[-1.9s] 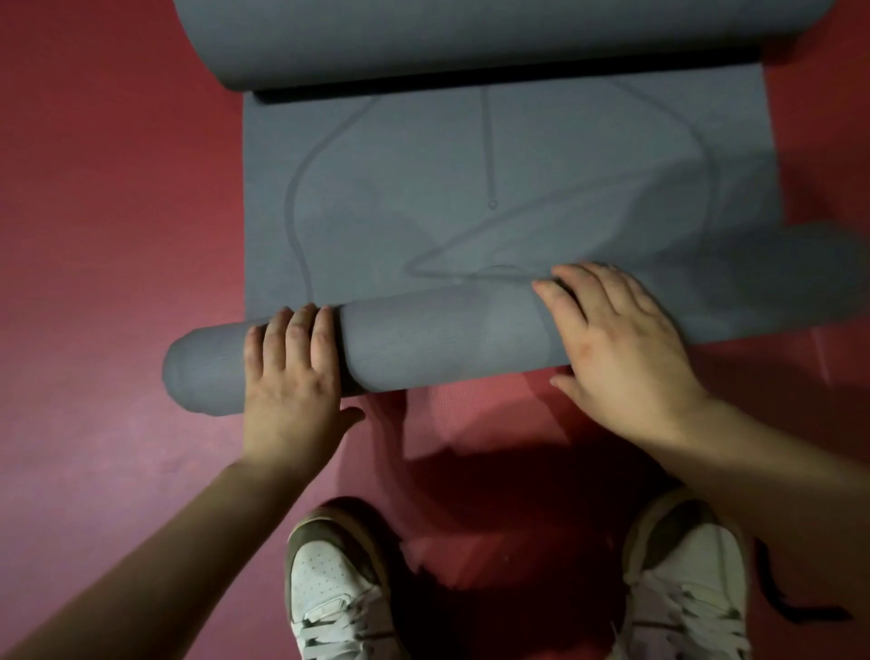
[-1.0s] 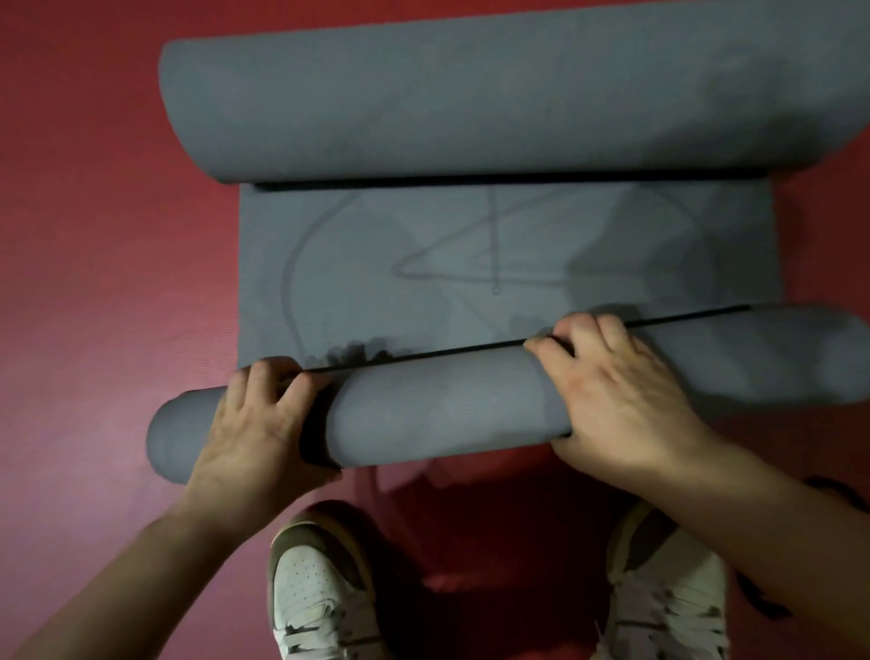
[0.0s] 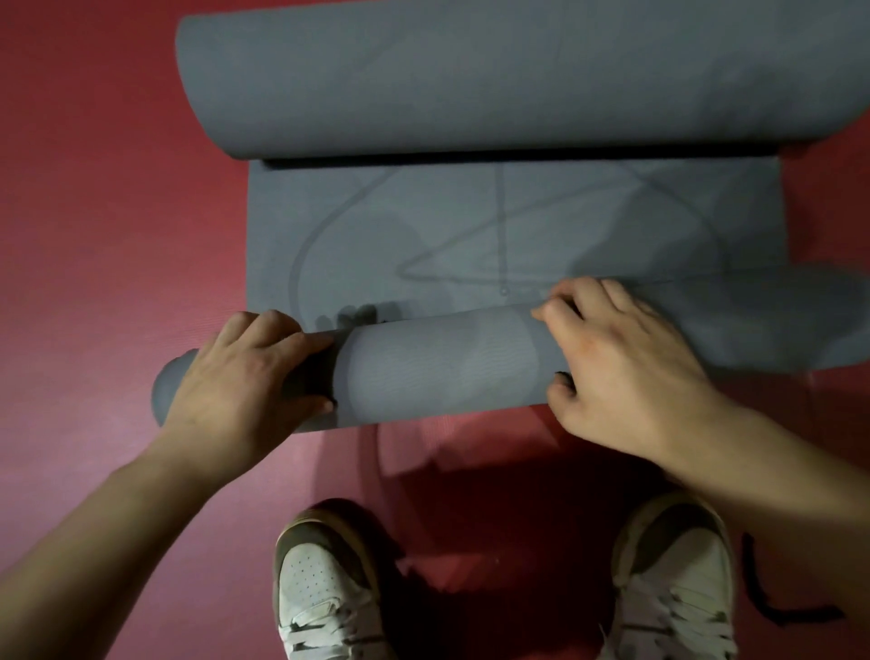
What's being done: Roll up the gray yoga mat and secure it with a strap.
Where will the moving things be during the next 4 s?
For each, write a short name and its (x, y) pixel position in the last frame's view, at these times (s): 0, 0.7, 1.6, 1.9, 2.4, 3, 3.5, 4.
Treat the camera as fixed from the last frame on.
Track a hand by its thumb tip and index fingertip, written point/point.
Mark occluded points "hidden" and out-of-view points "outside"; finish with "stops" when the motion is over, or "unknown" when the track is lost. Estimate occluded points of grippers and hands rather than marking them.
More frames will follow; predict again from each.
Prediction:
gray yoga mat: (517, 225) (515, 217) (522, 243) (523, 235) (520, 232) (520, 228) (524, 323) (527, 301)
left hand: (328, 405)/(331, 337) (338, 456)/(313, 329) (328, 443)/(326, 339) (346, 425)/(325, 335) (314, 401)/(316, 322) (348, 401)/(314, 310) (332, 483)/(325, 376) (343, 459)/(342, 352)
right hand: (564, 389)/(551, 326) (553, 424)/(548, 297) (565, 405)/(550, 305) (564, 393)/(551, 305) (564, 371)/(560, 297) (559, 371)/(556, 274) (565, 469)/(545, 375) (552, 454)/(530, 299)

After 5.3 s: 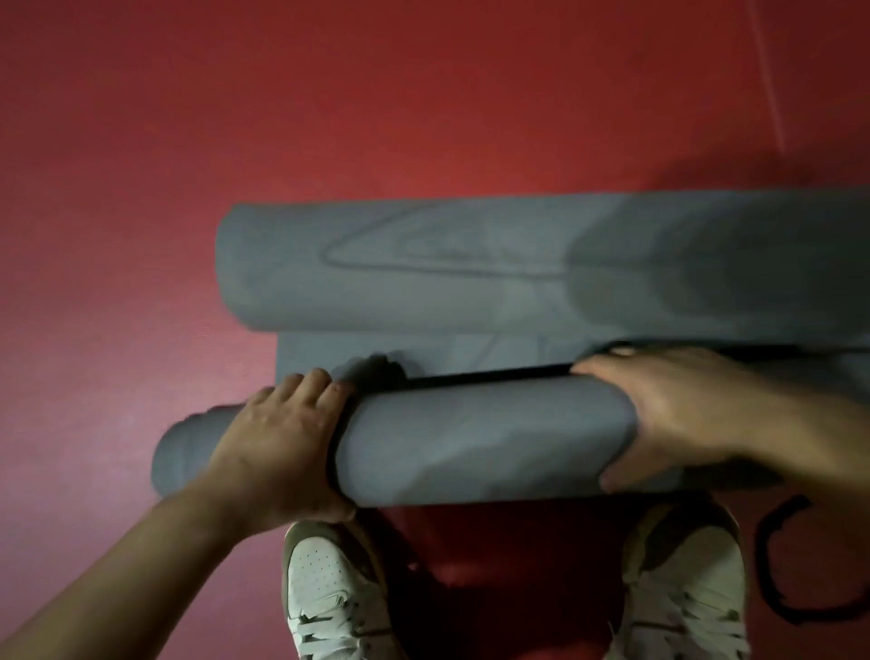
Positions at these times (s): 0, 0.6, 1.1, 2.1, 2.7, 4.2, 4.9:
gray yoga mat: (541, 354) (544, 307) (538, 278) (532, 357) (538, 312) (535, 306) (527, 294)
left hand: (344, 524)/(338, 403) (348, 446)/(358, 356) (379, 468)/(341, 345) (372, 484)/(374, 360) (379, 447)/(384, 334) (372, 342)/(352, 324) (392, 384)/(361, 288)
right hand: (601, 497)/(561, 380) (586, 410)/(598, 235) (577, 319)/(599, 229) (588, 467)/(551, 327) (559, 391)/(582, 225) (566, 321)/(599, 238) (600, 386)/(617, 258)

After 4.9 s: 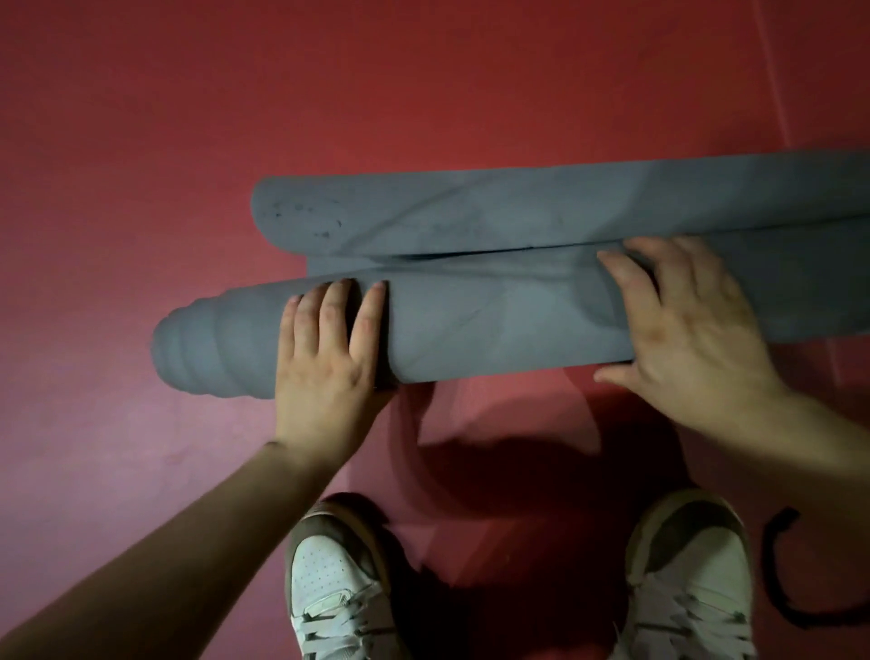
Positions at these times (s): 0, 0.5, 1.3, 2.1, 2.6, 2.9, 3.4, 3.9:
gray yoga mat: (530, 293) (525, 326) (499, 294) (397, 191) hidden hidden hidden hidden
left hand: (396, 383)/(365, 287) (393, 423)/(363, 319) (414, 375)/(337, 282) (371, 357)/(329, 307) unknown
right hand: (604, 385)/(620, 256) (623, 400)/(619, 286) (478, 297)/(481, 173) (437, 324)/(412, 67) unknown

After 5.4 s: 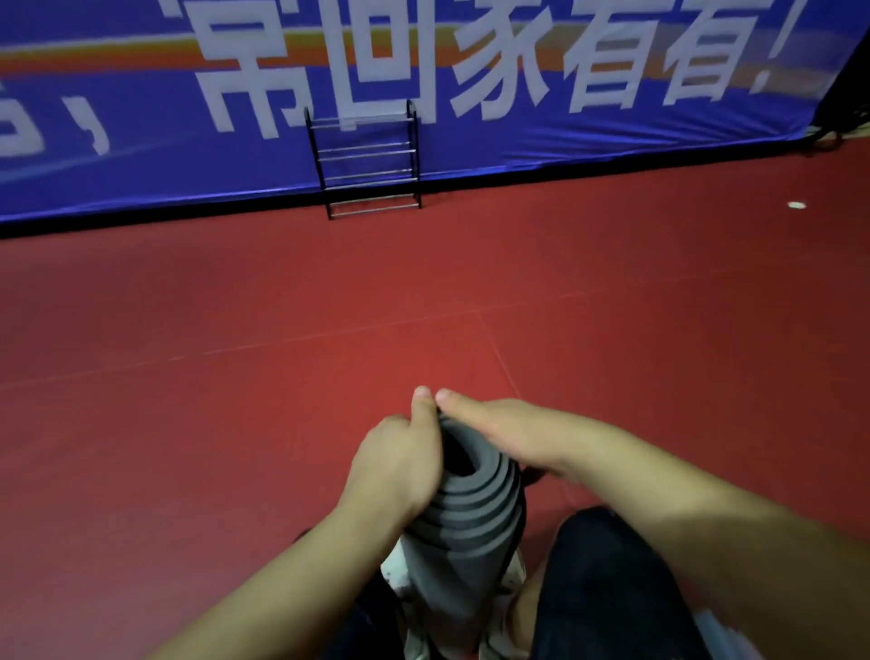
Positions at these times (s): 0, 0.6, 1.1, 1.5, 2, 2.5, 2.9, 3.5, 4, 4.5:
gray yoga mat: (462, 538) (474, 571) (472, 570) (473, 549) (469, 545) (480, 494) (509, 446) (560, 437) (564, 426) (559, 436)
black elastic loop strap: (571, 560) (571, 560) (571, 560) (571, 560) (571, 560) (571, 560) (571, 560) (571, 560) (582, 564) (578, 491)
left hand: (429, 374)/(429, 422) (433, 431)/(437, 460) (432, 431)/(426, 462) (431, 440)/(431, 463) (442, 434)/(443, 457) (501, 532)/(442, 433) (533, 457)/(486, 383) (595, 417)/(559, 364) (591, 410)/(560, 365) (583, 428)/(552, 369)
right hand: (425, 392)/(439, 446) (452, 417)/(459, 446) (455, 429)/(465, 448) (443, 414)/(463, 444) (445, 406)/(458, 437) (491, 353)/(498, 401) (583, 365)/(543, 379) (609, 550)/(606, 566) (590, 560)/(603, 558) (573, 510)/(576, 511)

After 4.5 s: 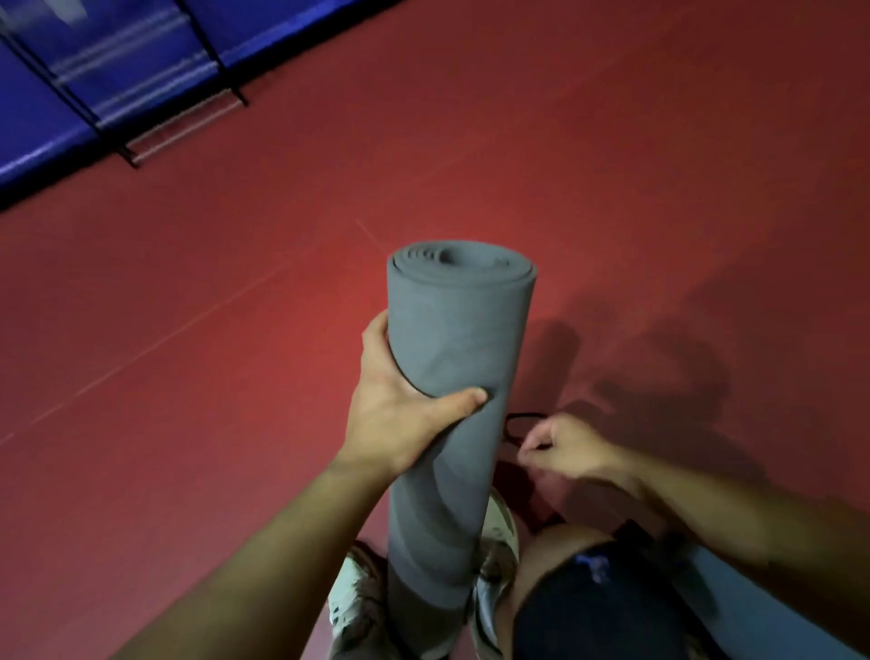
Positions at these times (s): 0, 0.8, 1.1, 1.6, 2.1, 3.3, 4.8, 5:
gray yoga mat: (449, 429) outside outside outside outside outside (360, 610) (351, 618)
black elastic loop strap: (523, 429) outside outside outside outside hidden outside outside
left hand: (483, 400)/(407, 311) outside outside outside (131, 618)/(188, 646) outside/(207, 595) outside/(291, 598) outside/(285, 592)
right hand: (523, 460)/(526, 467) outside outside (321, 595)/(290, 625) (341, 532)/(327, 509) outside/(340, 546) outside/(411, 600) outside/(394, 613)

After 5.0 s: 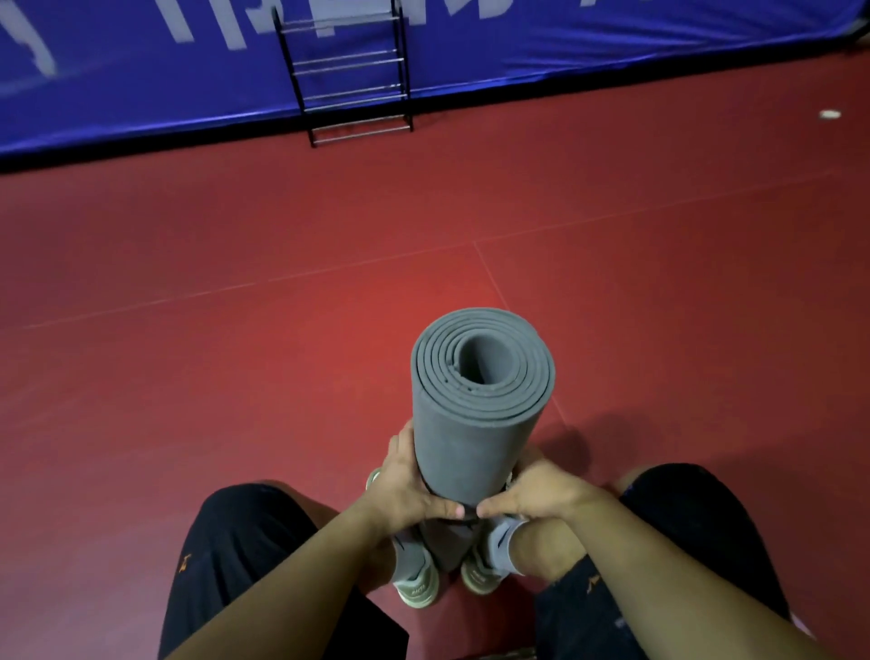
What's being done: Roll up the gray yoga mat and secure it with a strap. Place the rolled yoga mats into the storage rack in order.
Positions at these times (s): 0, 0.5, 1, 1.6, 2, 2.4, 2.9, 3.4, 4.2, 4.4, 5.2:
gray yoga mat: (470, 435) (459, 436) (420, 303) outside outside outside outside outside outside outside outside
black elastic loop strap: (469, 514) (453, 528) (420, 370) outside outside outside outside outside outside outside outside
left hand: (471, 511)/(427, 414) (475, 455)/(417, 333) (424, 294)/(374, 213) outside outside outside outside outside outside outside outside
right hand: (477, 510)/(485, 455) (451, 468)/(486, 372) (416, 315)/(450, 246) outside outside outside outside outside outside outside outside

